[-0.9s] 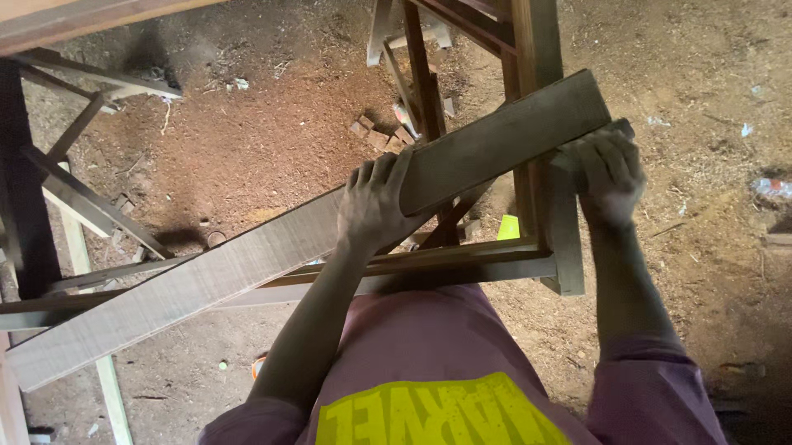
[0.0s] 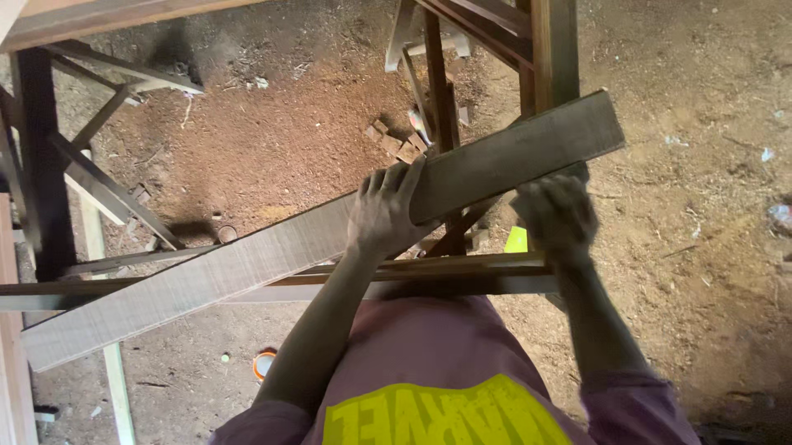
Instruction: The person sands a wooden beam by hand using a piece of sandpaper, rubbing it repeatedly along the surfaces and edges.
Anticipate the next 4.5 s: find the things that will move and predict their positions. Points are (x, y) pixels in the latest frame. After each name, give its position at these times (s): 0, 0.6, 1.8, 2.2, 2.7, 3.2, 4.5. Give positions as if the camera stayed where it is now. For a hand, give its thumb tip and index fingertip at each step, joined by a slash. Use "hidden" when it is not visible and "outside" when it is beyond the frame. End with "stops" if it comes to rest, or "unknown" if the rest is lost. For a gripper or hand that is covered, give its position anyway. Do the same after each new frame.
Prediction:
long wooden beam: (328, 230) (328, 229) (319, 222) (322, 217) (311, 218) (307, 217) (304, 221)
dark piece of sandpaper: (554, 180) (573, 169) (481, 190) (507, 181) (492, 179) (528, 164) (439, 206)
left hand: (438, 225)/(418, 152) (444, 222)/(417, 153) (453, 208)/(419, 130) (446, 209)/(421, 127) (401, 225)/(352, 147) (383, 222)/(347, 157) (285, 204)/(262, 203)
right hand: (539, 192)/(544, 185) (565, 181)/(568, 176) (474, 199)/(471, 193) (484, 194)/(481, 186) (454, 194)/(452, 188) (503, 174)/(511, 164) (403, 218)/(412, 205)

